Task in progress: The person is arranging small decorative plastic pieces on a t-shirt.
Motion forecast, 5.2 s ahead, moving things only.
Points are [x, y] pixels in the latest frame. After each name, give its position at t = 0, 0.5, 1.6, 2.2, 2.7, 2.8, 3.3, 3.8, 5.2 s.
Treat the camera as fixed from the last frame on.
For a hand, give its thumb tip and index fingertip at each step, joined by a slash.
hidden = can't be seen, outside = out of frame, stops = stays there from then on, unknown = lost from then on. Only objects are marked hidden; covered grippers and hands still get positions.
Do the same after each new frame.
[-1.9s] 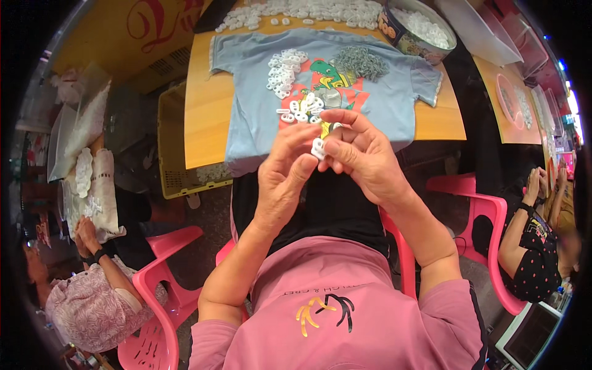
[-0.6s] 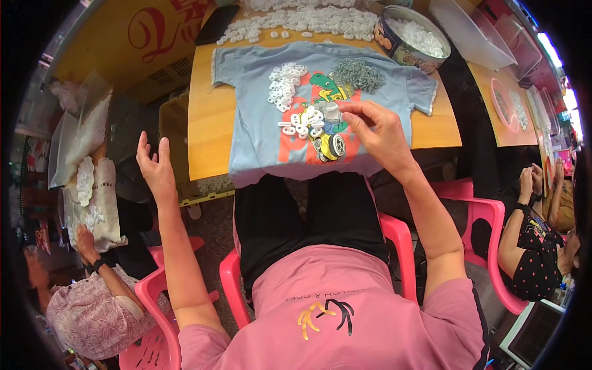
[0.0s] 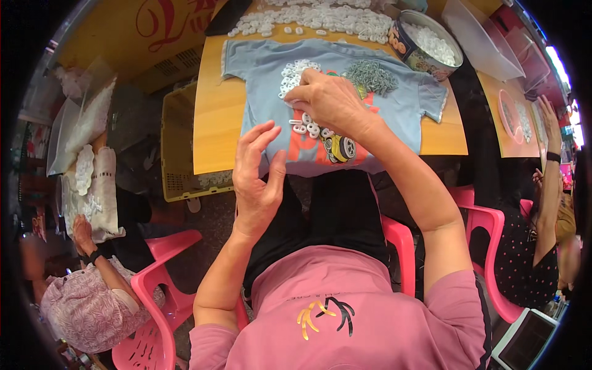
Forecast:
small white plastic base piece: hidden hidden [329, 148] [342, 156] [329, 152] [330, 152] [329, 150] [334, 155] [323, 151]
small grey metal spring: hidden hidden hidden hidden hidden hidden hidden [340, 158] [327, 145]
left hand: [282, 153]/[278, 130] [288, 152]/[288, 133] [331, 153]/[328, 151] [336, 160]/[336, 153] [329, 156]/[330, 151] [329, 156]/[330, 151] [327, 153]/[329, 151] [332, 161]/[331, 158] [325, 155]/[323, 155]
right hand: [297, 104]/[295, 98] [293, 105]/[289, 99] [341, 151]/[334, 142] [354, 162]/[347, 157] [377, 116]/[376, 111] [374, 115]/[376, 111] [373, 120]/[368, 111] [350, 147]/[340, 147] [336, 147]/[330, 149]

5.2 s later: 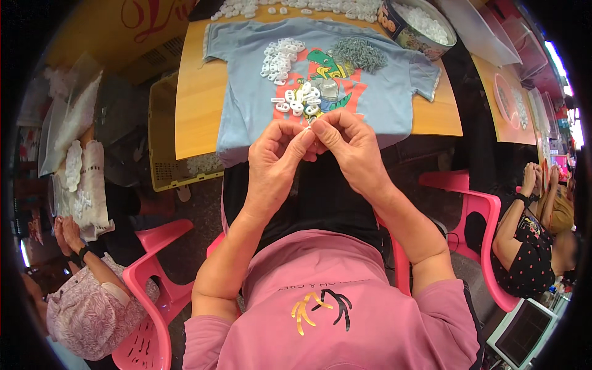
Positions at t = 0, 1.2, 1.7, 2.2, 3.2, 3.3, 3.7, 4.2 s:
small white plastic base piece: [308, 129] [326, 145] [317, 136] [320, 144] [269, 129] [268, 130] [271, 131] [286, 139]
small grey metal spring: [312, 122] hidden hidden hidden hidden hidden [278, 134] [294, 136]
white oval plastic cover piece: [277, 100] [277, 100] [277, 100] [277, 100] [280, 106] [280, 107] [282, 109] [302, 128]
left hand: [310, 132]/[308, 133] [322, 147]/[323, 155] [315, 137]/[320, 146] [315, 146]/[317, 155] [266, 132]/[276, 140] [265, 133]/[274, 140] [268, 135]/[278, 139] [285, 145]/[294, 144]
right hand: [322, 123]/[315, 127] [328, 143]/[337, 139] [325, 136]/[330, 132] [329, 152]/[332, 140] [279, 95]/[284, 90] [274, 90]/[279, 85] [296, 106]/[285, 111] [316, 122]/[304, 123]

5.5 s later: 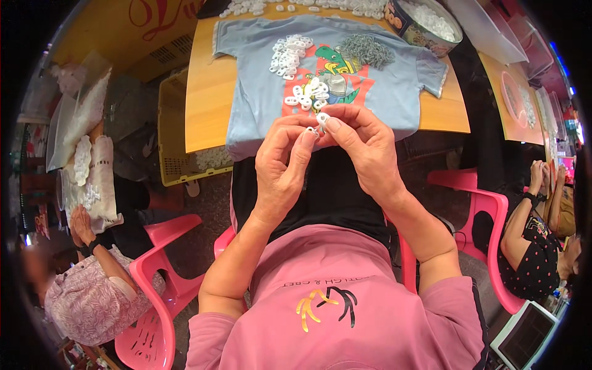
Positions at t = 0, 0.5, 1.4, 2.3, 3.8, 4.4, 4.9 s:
white oval plastic cover piece: [323, 119] [322, 119] [319, 126] [303, 150] hidden hidden hidden
small white plastic base piece: hidden hidden hidden hidden hidden [298, 79] [320, 106]
left hand: [309, 134]/[315, 138] [314, 136]/[316, 139] [311, 133]/[319, 140] [304, 158]/[328, 142] [206, 123]/[190, 102] [282, 106]/[286, 95] [315, 112]/[316, 110]
right hand: [333, 121]/[324, 110] [332, 125]/[326, 112] [328, 137]/[324, 123] [319, 150]/[312, 108] [297, 70]/[300, 64] [306, 78]/[309, 84] [330, 112]/[324, 107]

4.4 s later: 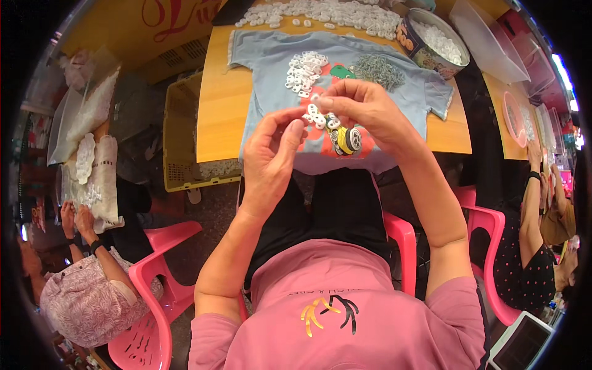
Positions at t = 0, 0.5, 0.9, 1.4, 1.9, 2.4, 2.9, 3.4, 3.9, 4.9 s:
small white plastic base piece: [315, 98] [335, 127] [348, 143] [347, 149] [339, 152] [337, 150] [331, 146] [330, 147] [327, 145] [334, 146]
left hand: [299, 124]/[303, 113] [330, 133]/[331, 130] [337, 150]/[342, 138] [340, 157]/[342, 144] [337, 156]/[338, 148] [336, 154]/[337, 148] [329, 150]/[331, 144] [329, 151]/[330, 145] [326, 147]/[327, 144] [331, 150]/[332, 144]
right hand: [324, 99]/[325, 103] [345, 134]/[339, 128] [354, 146]/[347, 147] [371, 121]/[369, 124] [373, 90]/[376, 87] [373, 89]/[376, 87] [381, 93]/[382, 88] [371, 94]/[376, 90] [377, 91]/[381, 87] [349, 138]/[343, 141]

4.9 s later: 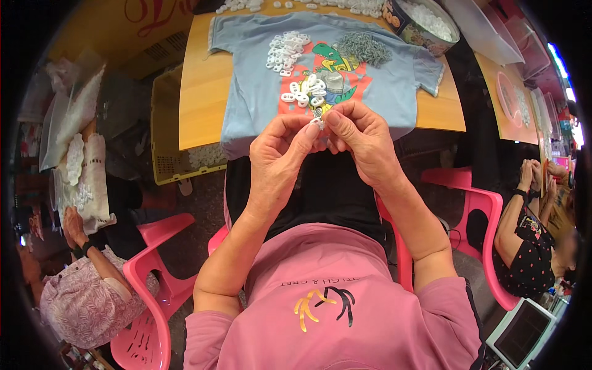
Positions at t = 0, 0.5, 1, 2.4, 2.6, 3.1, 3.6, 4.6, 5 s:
small white plastic base piece: [316, 123] [316, 123] [316, 125] [325, 136] [319, 136] [283, 125] [283, 118] [307, 117] [314, 116]
left hand: [314, 127]/[315, 121] [314, 128]/[314, 123] [316, 129]/[316, 130] [325, 140]/[325, 140] [318, 138]/[317, 140] [281, 128]/[284, 129] [279, 121]/[283, 122] [304, 121]/[307, 121] [310, 120]/[316, 119]
right hand: [333, 114]/[327, 118] [330, 115]/[325, 118] [324, 121]/[322, 122] [334, 142]/[340, 139] [329, 140]/[334, 138] [290, 98]/[294, 90] [304, 100]/[296, 93] [324, 116]/[316, 102] [328, 118]/[321, 105]

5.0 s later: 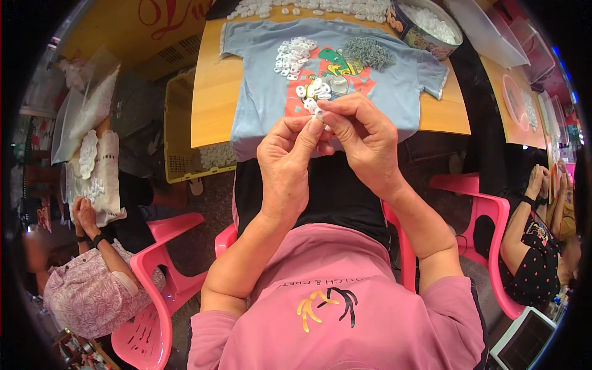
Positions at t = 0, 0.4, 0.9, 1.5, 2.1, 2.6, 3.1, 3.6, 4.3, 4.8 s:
white oval plastic cover piece: [312, 106] [313, 118] [320, 121] [310, 136] [156, 99] hidden hidden hidden hidden hidden
small white plastic base piece: hidden hidden hidden hidden hidden hidden [304, 94] [317, 111] [329, 123] [326, 123]
left hand: [314, 120]/[320, 120] [310, 128]/[313, 125] [300, 129]/[313, 113] [317, 141]/[329, 130] [159, 100]/[145, 92] [253, 117]/[242, 94] [299, 107]/[296, 96] [314, 117]/[314, 103] [325, 130]/[324, 122] [321, 126]/[321, 121]
right hand: [330, 119]/[324, 107] [325, 125]/[319, 112] [330, 120]/[327, 95] [327, 135]/[327, 100] [336, 89]/[331, 82] [295, 75]/[302, 70] [314, 83]/[306, 91] [328, 102]/[321, 113] [338, 127]/[335, 121] [369, 75]/[364, 67]

